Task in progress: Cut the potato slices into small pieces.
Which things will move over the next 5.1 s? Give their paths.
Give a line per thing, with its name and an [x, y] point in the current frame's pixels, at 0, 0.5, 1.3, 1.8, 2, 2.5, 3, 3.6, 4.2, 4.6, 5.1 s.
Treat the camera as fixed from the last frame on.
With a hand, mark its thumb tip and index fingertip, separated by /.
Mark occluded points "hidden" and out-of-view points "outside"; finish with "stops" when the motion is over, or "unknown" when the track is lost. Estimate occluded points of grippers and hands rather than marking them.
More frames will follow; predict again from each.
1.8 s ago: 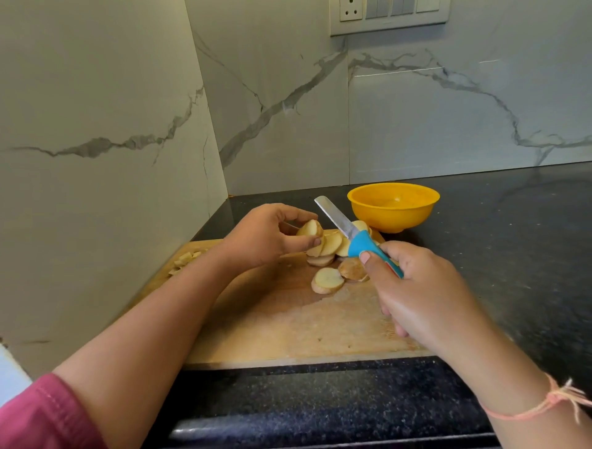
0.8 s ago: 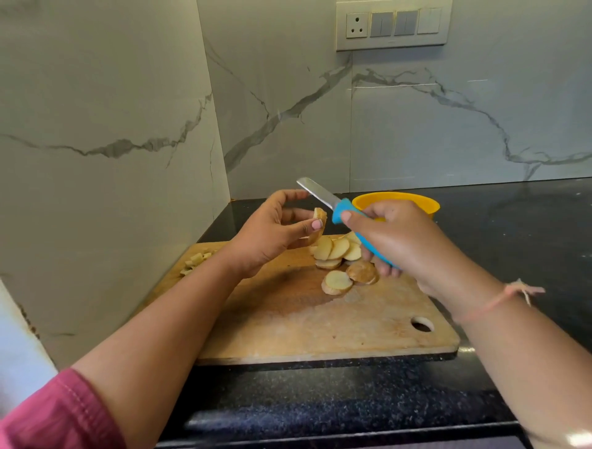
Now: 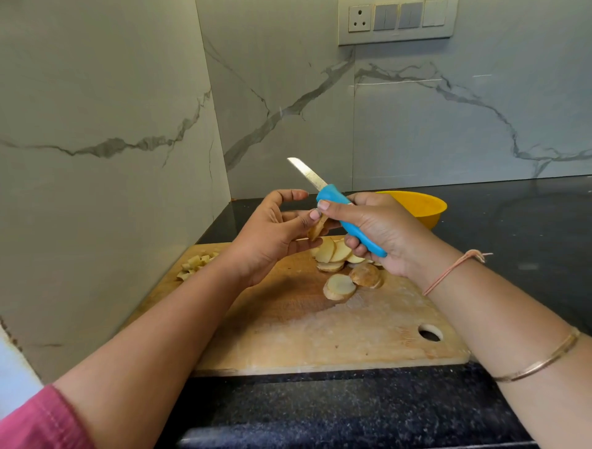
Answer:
knife with blue handle: [328, 193] [337, 198] [333, 209] [319, 247] [317, 259] [314, 266] [334, 267] [308, 264] [332, 275] [301, 265] [320, 280]
round potato slice: [316, 227] [301, 221] [290, 261] [284, 261] stops
pale oval potato slice: [321, 227] [325, 229] [337, 259] stops
left hand: [317, 212]/[312, 193] [290, 205]/[290, 194] [286, 266]/[299, 235] [292, 264]/[284, 232] [288, 265]/[283, 233] [288, 265]/[281, 233] [284, 266]/[275, 235] [283, 266]/[272, 233] stops
right hand: [317, 198]/[326, 206] [327, 221]/[334, 208] [328, 217]/[337, 203] [317, 252]/[316, 237] [311, 262]/[313, 246] [311, 279]/[310, 270] [326, 277]/[333, 273] [307, 273]/[304, 262] [323, 278]/[327, 273] [295, 273]/[296, 260] [320, 297]/[325, 291]

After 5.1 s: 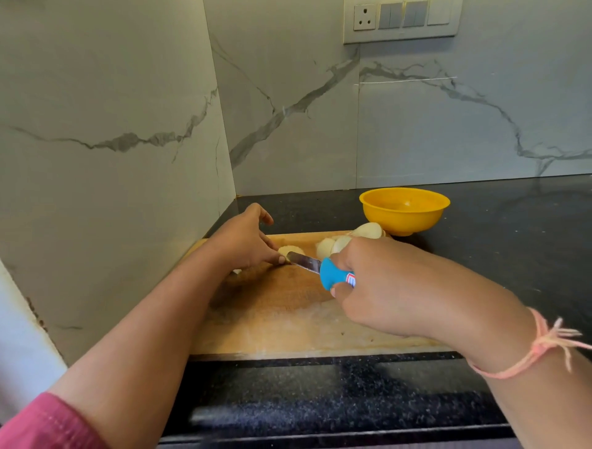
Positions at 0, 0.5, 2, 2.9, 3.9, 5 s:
knife with blue handle: [327, 270] [368, 252] [329, 266] [326, 262] [319, 263] [316, 241]
left hand: [288, 257]/[277, 224] [289, 259]/[314, 250] [293, 253]/[282, 266] [294, 252]/[284, 261] [288, 255]/[282, 237] [287, 253]/[282, 239]
right hand: [326, 287]/[331, 281] [368, 255]/[359, 245] [320, 269]/[324, 256] [326, 274]/[323, 268] [316, 278]/[318, 275] [311, 249]/[313, 238]

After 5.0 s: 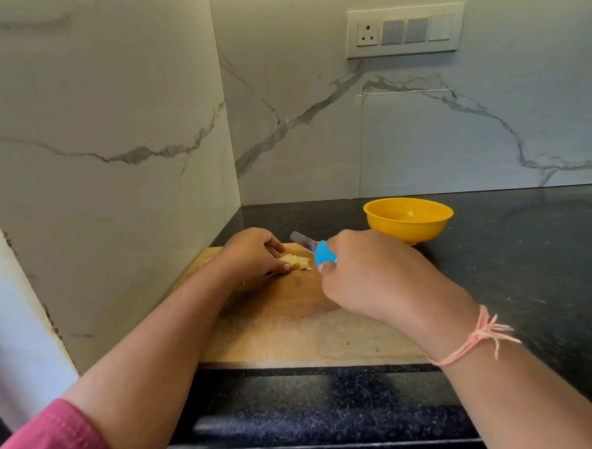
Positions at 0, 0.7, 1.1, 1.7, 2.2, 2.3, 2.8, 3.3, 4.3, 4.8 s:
knife with blue handle: [321, 251] [316, 274] [336, 268] [300, 270] [336, 292] [342, 275] [335, 261] [339, 264] stops
round potato slice: [295, 262] [291, 264] [295, 263] [282, 264] [294, 263] [293, 263] [297, 261] [299, 261] hidden hidden
left hand: [292, 263]/[287, 248] [291, 261]/[287, 257] [284, 264]/[285, 254] [278, 261]/[276, 239] [279, 265]/[283, 244] [277, 267]/[282, 252] [291, 260]/[294, 255] [295, 260]/[299, 254] [287, 255]/[287, 254] [318, 259]/[315, 255]
right hand: [317, 260]/[318, 248] [313, 289]/[315, 284] [327, 278]/[325, 267] [295, 285]/[308, 289] [327, 294]/[327, 278] [336, 274]/[333, 257] [334, 261]/[332, 231] [339, 261]/[336, 241] [341, 260]/[341, 241] [341, 259]/[341, 239]

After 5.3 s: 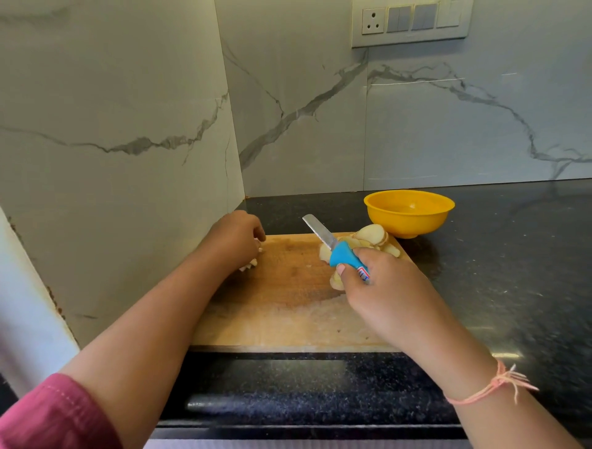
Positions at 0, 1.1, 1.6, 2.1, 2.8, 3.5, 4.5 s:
knife with blue handle: [339, 251] [347, 245] [336, 257] [319, 265] [331, 273] [311, 271] [302, 264]
round potato slice: [327, 252] [288, 248] [284, 259] [291, 257] [291, 256] [288, 258] [286, 258]
left hand: [258, 237]/[265, 233] [293, 238]/[290, 231] [272, 254]/[276, 253] [288, 255]/[283, 247] [286, 258]/[284, 252] [283, 256]/[285, 250] [284, 256]/[269, 225]
right hand: [341, 251]/[338, 241] [348, 252]/[342, 250] [332, 261]/[335, 260] [313, 268]/[317, 256] [327, 279]/[325, 270] [309, 283]/[306, 264] [297, 275]/[300, 270]

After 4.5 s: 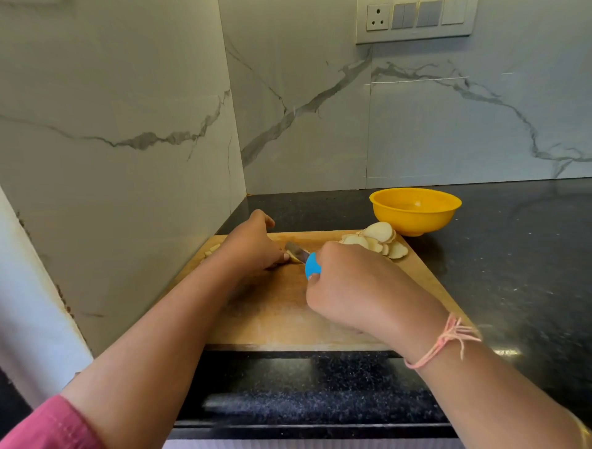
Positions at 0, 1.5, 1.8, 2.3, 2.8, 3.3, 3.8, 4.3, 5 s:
knife with blue handle: [312, 262] [347, 255] [345, 256] [346, 270] [340, 260] [323, 262] [351, 274] [320, 268] [340, 268]
round potato slice: [292, 256] [309, 255] [310, 255] [311, 252] [308, 249] [306, 251] [308, 251] [303, 252] [303, 252]
left hand: [290, 253]/[275, 222] [305, 257]/[309, 247] [307, 256]/[310, 243] [309, 254]/[310, 246] [308, 249]/[307, 245] [309, 249]/[306, 245] [297, 251]/[301, 248] [297, 249]/[299, 218] [291, 249]/[294, 215]
right hand: [308, 273]/[310, 268] [344, 253]/[346, 240] [341, 253]/[343, 239] [341, 266]/[344, 256] [333, 259]/[337, 247] [315, 269]/[321, 263] [339, 277]/[340, 260] [308, 274]/[315, 267] [329, 280]/[332, 257]

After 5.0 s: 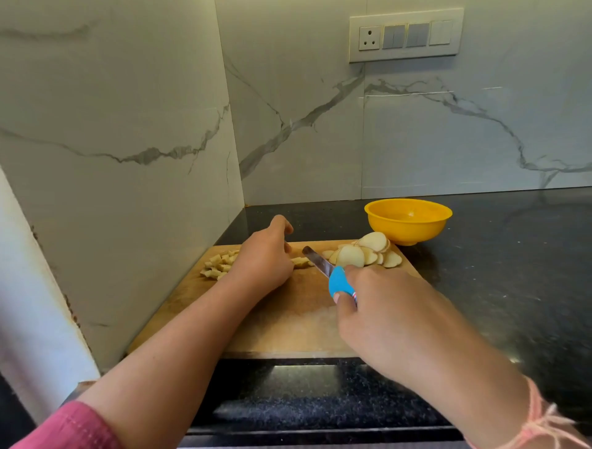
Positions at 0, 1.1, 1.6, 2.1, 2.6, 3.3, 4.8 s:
knife with blue handle: [337, 277] [348, 271] [351, 259] [363, 253] [373, 247] [374, 245] [344, 280]
pale oval potato slice: [351, 256] [351, 256] [351, 256] [351, 256] [351, 256] [328, 248] [302, 261]
round potato slice: [301, 262] [303, 262] [285, 260] [267, 258] hidden hidden hidden
left hand: [289, 259]/[292, 226] [281, 253]/[293, 231] [306, 256]/[308, 254] [269, 241]/[276, 228] [339, 252]/[334, 241] [321, 240]/[326, 229] [294, 260]/[297, 251]
right hand: [326, 288]/[329, 266] [346, 268]/[342, 251] [351, 255]/[350, 235] [367, 259]/[356, 259] [380, 251]/[373, 239] [377, 248]/[374, 243] [335, 289]/[332, 273]

